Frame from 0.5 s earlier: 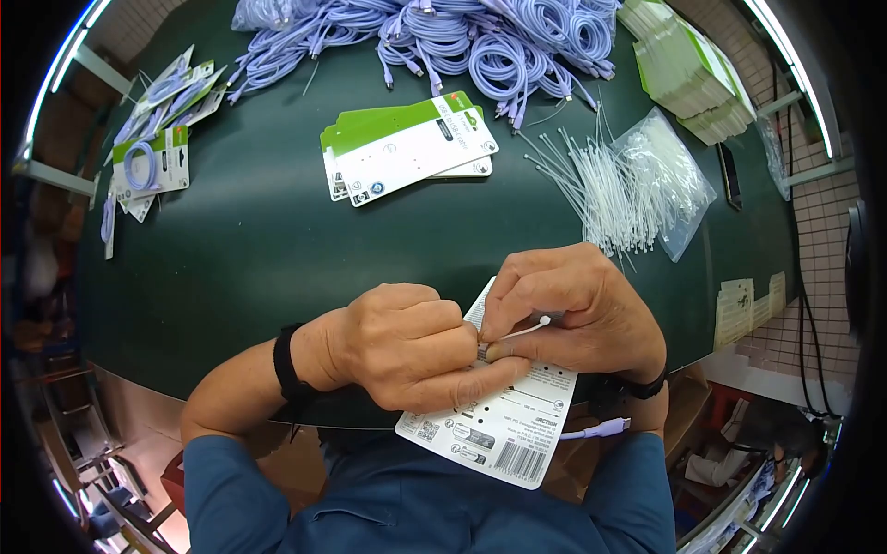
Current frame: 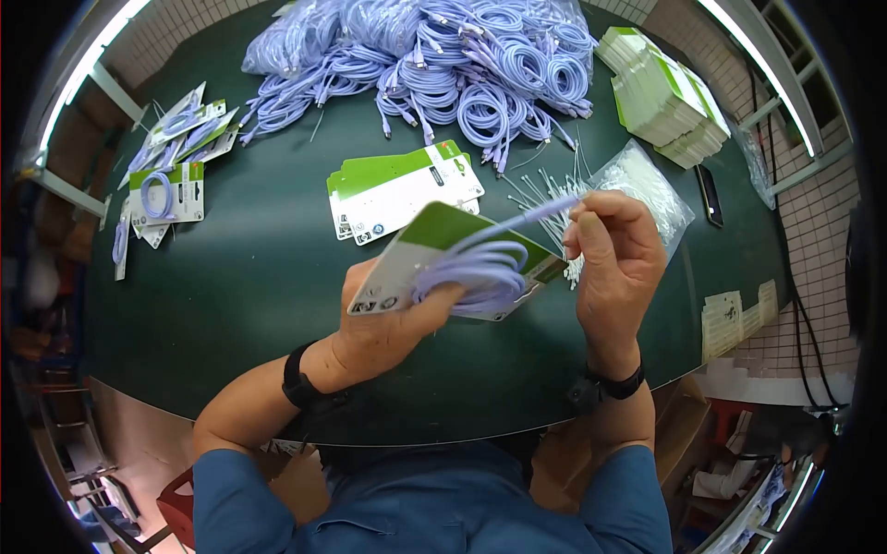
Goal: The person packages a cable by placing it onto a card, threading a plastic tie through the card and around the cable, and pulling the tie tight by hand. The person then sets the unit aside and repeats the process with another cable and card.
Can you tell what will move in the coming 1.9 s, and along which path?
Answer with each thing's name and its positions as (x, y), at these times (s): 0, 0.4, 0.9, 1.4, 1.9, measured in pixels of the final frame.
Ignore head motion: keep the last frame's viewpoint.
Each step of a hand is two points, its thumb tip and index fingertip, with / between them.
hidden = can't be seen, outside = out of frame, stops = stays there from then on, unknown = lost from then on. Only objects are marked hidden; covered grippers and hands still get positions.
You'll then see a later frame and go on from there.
green and white packaging card: (452, 260) (460, 194) (473, 198) (470, 202) (468, 205)
coiled lavender cable: (480, 271) (456, 191) (468, 197) (470, 203) (474, 205)
white plastic zip tie: (471, 304) (448, 266) (458, 273) (460, 302) (474, 300)
left hand: (456, 285)/(456, 261) (448, 205)/(437, 184) (458, 208)/(452, 191) (460, 215)/(455, 199) (447, 215)/(447, 194)
right hand: (572, 223)/(588, 198) (463, 285)/(459, 283) (463, 294)/(464, 287) (471, 272)/(467, 262) (472, 266)/(471, 262)

